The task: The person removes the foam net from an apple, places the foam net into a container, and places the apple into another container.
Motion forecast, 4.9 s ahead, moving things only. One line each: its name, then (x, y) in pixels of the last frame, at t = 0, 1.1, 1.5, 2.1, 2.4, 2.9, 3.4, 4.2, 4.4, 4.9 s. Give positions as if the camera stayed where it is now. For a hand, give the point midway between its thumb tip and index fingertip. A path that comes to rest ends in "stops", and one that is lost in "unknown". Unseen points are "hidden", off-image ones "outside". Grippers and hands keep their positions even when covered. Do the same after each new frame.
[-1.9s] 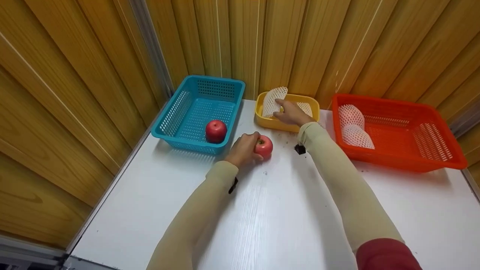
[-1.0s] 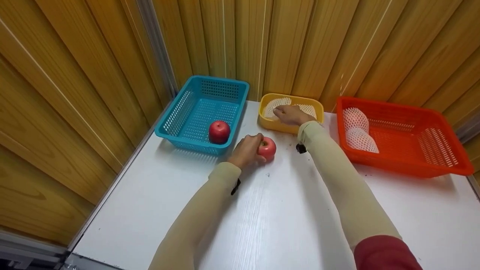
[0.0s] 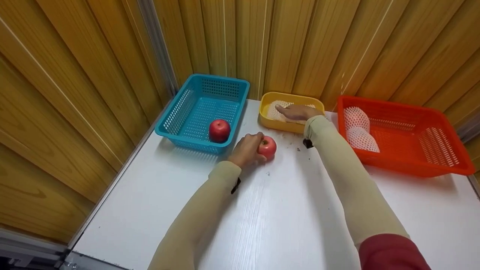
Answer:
red-yellow apple: (266, 148) (268, 148) (269, 152) (269, 152) (266, 146) (261, 134) (249, 119) (226, 107) (220, 106) (210, 107)
left hand: (269, 152) (273, 148) (274, 153) (275, 153) (275, 148) (269, 140) (259, 126) (233, 115) (227, 114) (216, 113)
right hand: (284, 111) (286, 113) (287, 114) (287, 119) (289, 120) (288, 123) (282, 124) (271, 123) (267, 123) (254, 124)

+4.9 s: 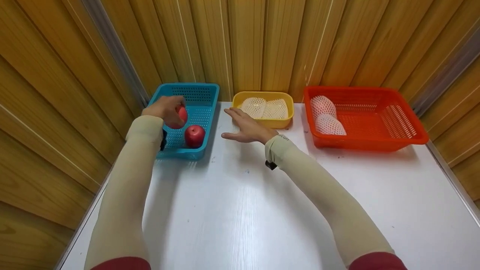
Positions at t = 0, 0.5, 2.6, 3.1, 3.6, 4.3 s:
red-yellow apple: (181, 115) (174, 118) (179, 135) (179, 136) (178, 137) (173, 136)
left hand: (188, 120) (181, 120) (183, 133) unknown
right hand: (227, 125) (215, 130) (206, 137) (206, 137) (207, 137) (225, 120)

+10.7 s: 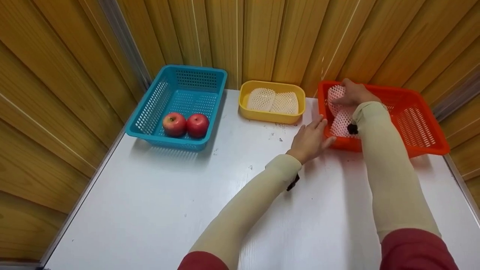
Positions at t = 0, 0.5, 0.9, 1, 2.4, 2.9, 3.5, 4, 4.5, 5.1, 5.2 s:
red apple: (338, 95) (341, 90) (345, 85) (346, 85) (351, 77) (348, 77) (339, 83) (328, 89) (314, 98) (300, 107) (299, 108)
white foam net: (337, 95) (340, 90) (344, 86) (344, 85) (349, 78) (347, 78) (337, 84) (327, 90) (312, 99) (299, 108) (297, 109)
right hand: (339, 96) (342, 90) (350, 87) (351, 86) (354, 80) (352, 80) (341, 87) (331, 95) (316, 102) (303, 112) (301, 113)

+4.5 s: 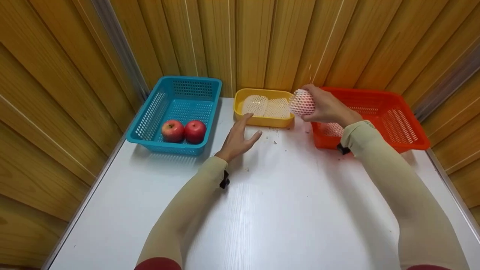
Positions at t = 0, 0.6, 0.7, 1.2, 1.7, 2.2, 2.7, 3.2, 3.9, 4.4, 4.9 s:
red apple: (303, 103) (291, 111) (290, 113) (280, 120) (271, 125) (265, 131) (259, 136) stops
white foam net: (301, 103) (289, 112) (288, 113) (279, 121) (270, 125) (264, 131) (258, 136) stops
left hand: (262, 125) (256, 125) (255, 125) (250, 127) (246, 128) (245, 129) (244, 130) (244, 130) (243, 135) (245, 137) (245, 139)
right hand: (305, 107) (294, 115) (292, 117) (283, 123) (274, 129) (268, 133) (261, 138) (260, 138) (258, 138) (261, 140) (262, 139)

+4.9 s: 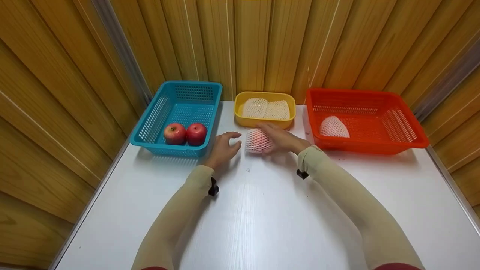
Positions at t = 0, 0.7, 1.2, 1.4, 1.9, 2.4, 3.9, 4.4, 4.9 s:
red apple: (259, 141) (261, 143) (261, 143) (262, 143) (265, 146) (266, 146) (255, 143) (247, 142) (241, 145)
white foam net: (259, 141) (263, 143) (264, 144) (265, 144) (269, 147) (271, 147) (265, 145) stops
left hand: (245, 141) (250, 144) (253, 143) (255, 143) (262, 144) (269, 145) (262, 144) (256, 145) (250, 146)
right hand: (263, 141) (269, 142) (272, 144) (274, 144) (276, 145) (280, 146) (273, 147) (273, 145) (274, 143)

